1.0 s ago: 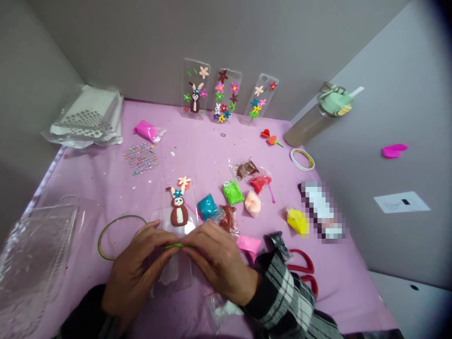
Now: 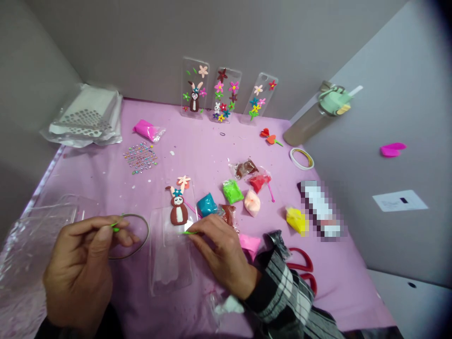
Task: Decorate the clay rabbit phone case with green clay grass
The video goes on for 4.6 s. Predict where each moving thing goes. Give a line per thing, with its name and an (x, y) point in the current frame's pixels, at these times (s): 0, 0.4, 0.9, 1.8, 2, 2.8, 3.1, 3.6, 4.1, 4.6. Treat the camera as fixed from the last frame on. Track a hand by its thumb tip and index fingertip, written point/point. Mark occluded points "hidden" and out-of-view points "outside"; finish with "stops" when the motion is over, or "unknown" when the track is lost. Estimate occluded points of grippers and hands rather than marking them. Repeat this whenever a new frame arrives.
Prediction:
small strip of green clay: (186, 233) (181, 238) (177, 242) (177, 243) (178, 243) (178, 243) (178, 243) (180, 236) stops
left hand: (154, 245)/(160, 241) (174, 243)/(178, 236) (178, 244)/(180, 242) (175, 243)/(178, 243) (178, 245)/(179, 244) (179, 244)/(179, 245) (177, 244)/(180, 243) (175, 239)/(180, 235) (175, 239)/(178, 235) (173, 239)/(175, 236)
right hand: (191, 236)/(186, 238) (186, 242)/(181, 241) (183, 244)/(178, 244) (182, 247)/(179, 245) (182, 245)/(179, 242) (183, 245)/(178, 244) (183, 244)/(178, 242) (188, 235)/(181, 234) (191, 233)/(188, 238) (189, 234)/(186, 237)

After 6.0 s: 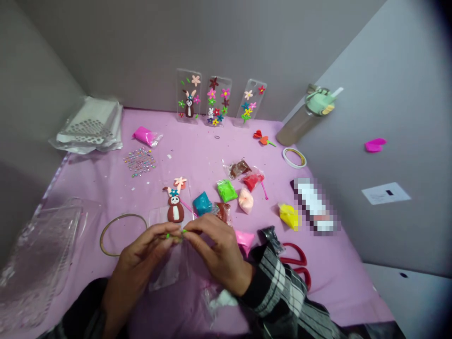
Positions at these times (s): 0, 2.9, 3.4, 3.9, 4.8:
small strip of green clay: (176, 234) hidden hidden (179, 279) (174, 238)
right hand: (185, 234)/(181, 235) outside/(22, 321) outside/(35, 296) (134, 274)/(164, 187) (172, 242)/(171, 238)

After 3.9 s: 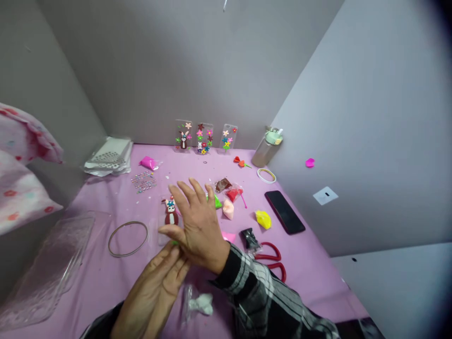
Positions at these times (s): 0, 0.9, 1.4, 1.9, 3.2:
small strip of green clay: (175, 245) (171, 230) (172, 228) (173, 230) (168, 228)
left hand: (181, 248)/(182, 234) (168, 232)/(170, 234) (168, 231)/(170, 231) (166, 232)/(168, 237) (164, 229)/(166, 224)
right hand: (152, 227)/(168, 186) (170, 230)/(169, 228) stops

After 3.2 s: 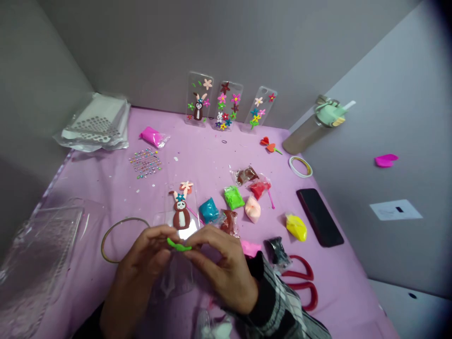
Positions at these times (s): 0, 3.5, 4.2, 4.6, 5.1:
small strip of green clay: (179, 247) hidden (189, 291) (184, 298) (186, 262)
left hand: (172, 244)/(175, 234) outside/(195, 240) (202, 302)/(202, 275) (188, 295)/(188, 292) (186, 265)/(184, 261)
right hand: (183, 253)/(180, 249) outside/(76, 324) (200, 291)/(196, 229) (182, 312)/(185, 300) (190, 264)/(190, 265)

